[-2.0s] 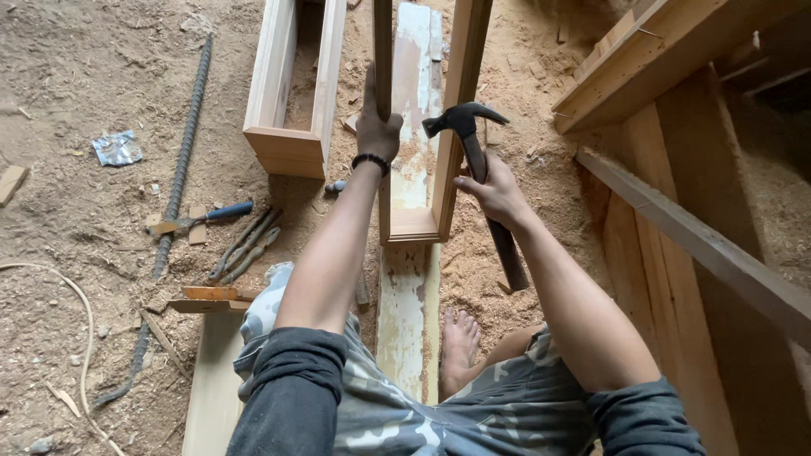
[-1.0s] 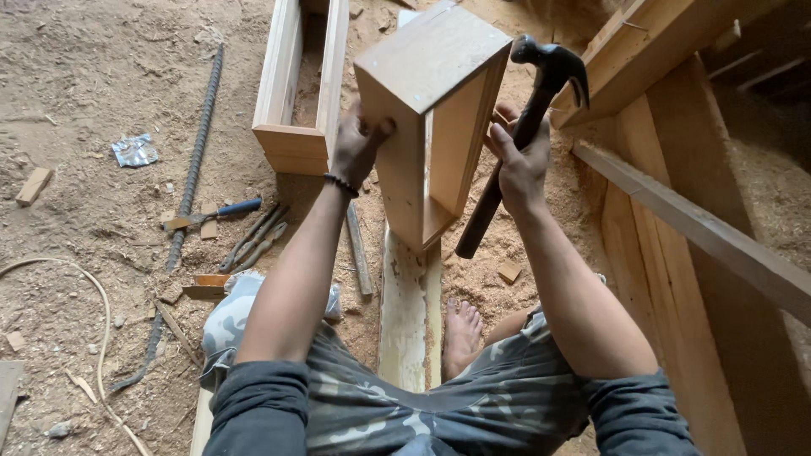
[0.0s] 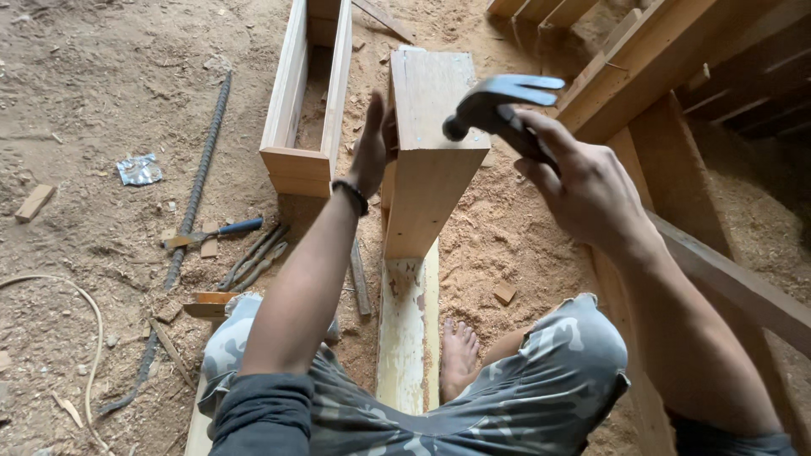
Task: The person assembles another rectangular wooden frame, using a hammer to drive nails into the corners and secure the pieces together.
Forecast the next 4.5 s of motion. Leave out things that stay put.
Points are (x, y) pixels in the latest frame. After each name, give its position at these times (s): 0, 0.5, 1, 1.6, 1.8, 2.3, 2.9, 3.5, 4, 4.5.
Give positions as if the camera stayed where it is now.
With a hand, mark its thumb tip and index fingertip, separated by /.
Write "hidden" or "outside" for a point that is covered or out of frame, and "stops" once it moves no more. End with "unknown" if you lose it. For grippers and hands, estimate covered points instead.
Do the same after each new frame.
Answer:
claw hammer: (545, 152) (518, 80) (508, 141) (552, 149) (625, 102) (559, 82) outside (435, 39) (444, 5) (483, 115)
left hand: (366, 103)/(400, 107) (417, 99)/(429, 109) (419, 99)/(418, 119) (419, 100)/(426, 113) (417, 102)/(421, 115) (418, 100)/(424, 112) (421, 101)/(418, 116) (422, 98)/(417, 117) (417, 96)/(439, 109) (420, 99)/(431, 113)
right hand: (522, 172)/(522, 120) (545, 117)/(580, 52) (497, 161)/(484, 115) (548, 178)/(548, 128) (617, 132)/(650, 67) (541, 108)/(545, 47) (548, 13)/outside (460, 68)/(451, 19) (496, 37)/outside (529, 137)/(526, 86)

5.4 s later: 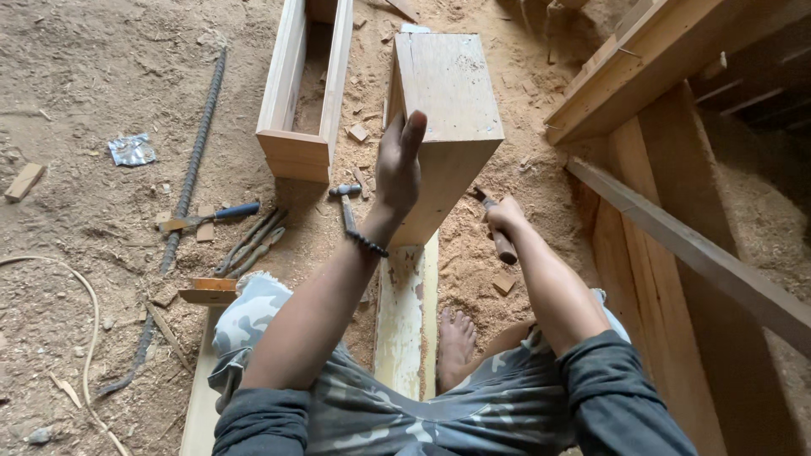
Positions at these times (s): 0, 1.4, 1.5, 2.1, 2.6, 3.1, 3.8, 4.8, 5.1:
claw hammer: (495, 225) (470, 221) stops
rectangular wooden frame: (441, 139) (486, 129) (489, 130) (487, 143) (479, 129) (477, 116) (470, 83) (313, 56) (304, 61)
left hand: (424, 123)/(429, 111) (423, 150)/(402, 113) (419, 163)/(455, 142) (439, 197)/(419, 128) (432, 200)/(411, 134) (448, 193)/(426, 140) (391, 216)/(342, 228) (326, 173)/(316, 184) (309, 177)/(287, 194)
right hand: (475, 223)/(493, 208) (580, 114)/(562, 89) (582, 122)/(556, 97) (577, 131)/(507, 125) (497, 147)/(500, 143) (485, 151)/(495, 141) (475, 133)/(497, 110) (489, 135)/(488, 113) (488, 139)/(487, 118)

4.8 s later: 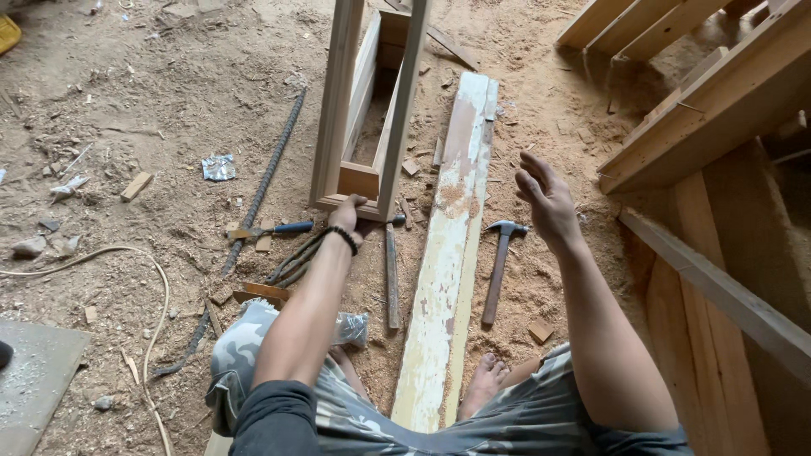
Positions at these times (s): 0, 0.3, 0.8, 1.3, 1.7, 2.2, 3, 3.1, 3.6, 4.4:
rectangular wooden frame: (371, 101) (364, 105) (366, 125) (367, 125) (366, 119) (367, 111) (365, 100) (364, 101) (372, 97) (351, 153)
left hand: (370, 203)/(360, 212) (355, 205)/(335, 219) (355, 210)/(341, 222) (358, 198)/(349, 217) (354, 187)/(344, 208) (345, 176)/(331, 207) (345, 153)/(339, 180) (347, 147)/(344, 178) (360, 146)/(352, 173) (414, 187)/(406, 186)
right hand: (519, 179)/(523, 159) (519, 182)/(522, 163) (507, 185)/(508, 169) (488, 193)/(490, 175) (489, 197)/(493, 177) (486, 202)/(491, 182) (489, 221)/(496, 198) (486, 224)/(494, 202) (486, 232)/(492, 212) (465, 242)/(468, 217)

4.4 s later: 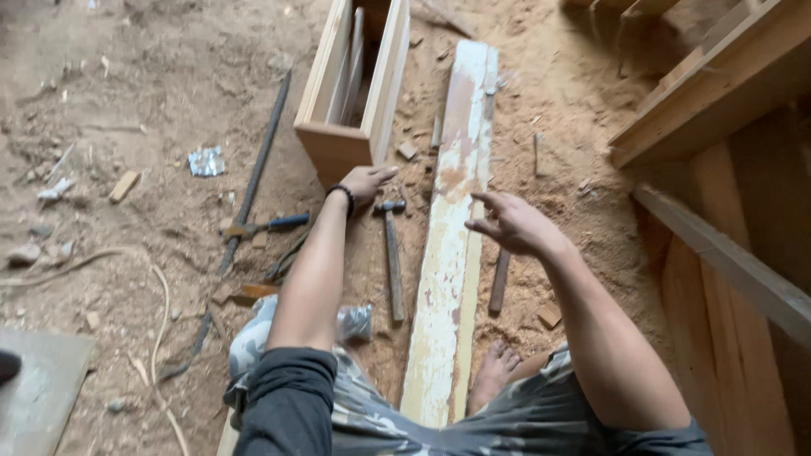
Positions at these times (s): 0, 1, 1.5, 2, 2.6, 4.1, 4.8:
L-shaped wooden frame half: (247, 300) (219, 394) (205, 377) (237, 285) (445, 194) (445, 273) (438, 258)
L-shaped wooden frame half: (260, 290) (278, 292) (263, 287) (299, 278) (448, 212) (527, 221) (515, 221)
left hand: (412, 172)/(404, 170) (307, 357)/(261, 344) (306, 355)/(255, 318) (337, 294)/(356, 220) (442, 275)/(508, 298) (518, 249)/(552, 232) (485, 231)/(492, 232)
right hand: (468, 233)/(471, 204) (294, 321)/(284, 289) (280, 322)/(277, 289) (423, 228)/(417, 200) (496, 353)/(504, 339) (492, 362)/(510, 332) (531, 250)/(521, 267)

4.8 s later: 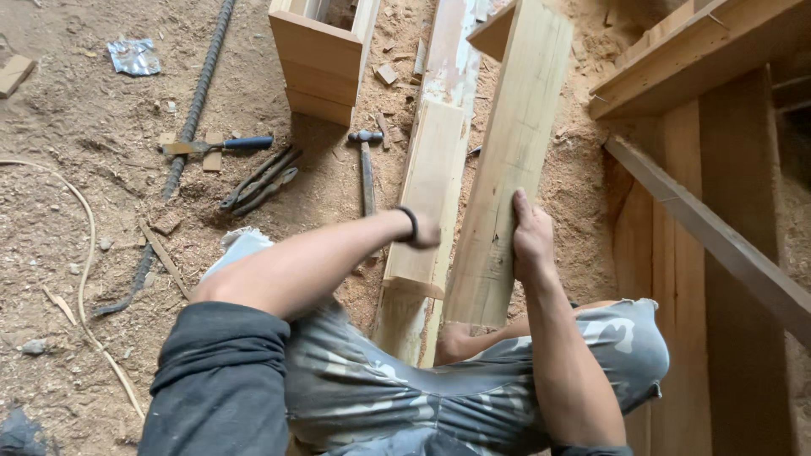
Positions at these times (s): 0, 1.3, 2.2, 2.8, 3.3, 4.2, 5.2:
L-shaped wooden frame half: (427, 196) (406, 215) (410, 184) (388, 285) (396, 337) (376, 339) (375, 329)
L-shaped wooden frame half: (507, 165) (441, 204) (436, 192) (422, 280) (435, 301) (411, 314) (415, 297)
left hand: (478, 171)/(479, 175) (406, 223)/(400, 218) (449, 118)/(426, 127) (399, 281)/(377, 247) (324, 293)/(303, 276) (420, 266)/(401, 266) (409, 259)/(391, 261)
right hand: (520, 195)/(507, 211) (451, 221)/(448, 230) (458, 117)/(459, 137) (445, 261)/(450, 263) (458, 296)/(460, 304) (427, 298)/(430, 300) (428, 278)/(433, 297)

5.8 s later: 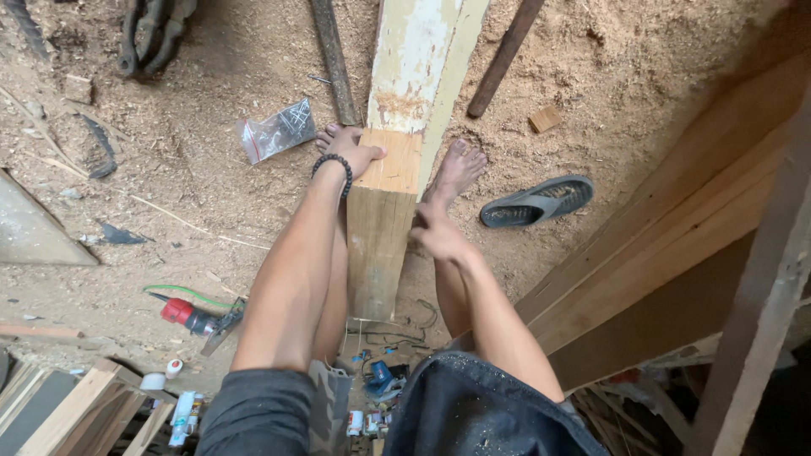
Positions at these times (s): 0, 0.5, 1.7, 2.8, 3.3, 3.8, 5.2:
claw hammer: (509, 48) (514, 47) (467, 183) (431, 120) (412, 117) (470, 62) (466, 148)
L-shaped wooden frame half: (351, 222) (350, 216) (352, 222) (355, 222) (361, 220) (362, 217) (364, 243)
left hand: (387, 159)/(369, 140) (387, 162)/(369, 143) (385, 155)/(357, 128) (388, 164)/(348, 130) (390, 168)/(351, 133) (388, 168)/(346, 134) (343, 148)/(329, 121)
right hand: (401, 238)/(407, 215) (495, 73)/(522, 54) (460, 192)/(471, 172) (428, 145)/(430, 113) (421, 146)/(419, 136) (463, 73)/(477, 35) (467, 176)/(470, 158)

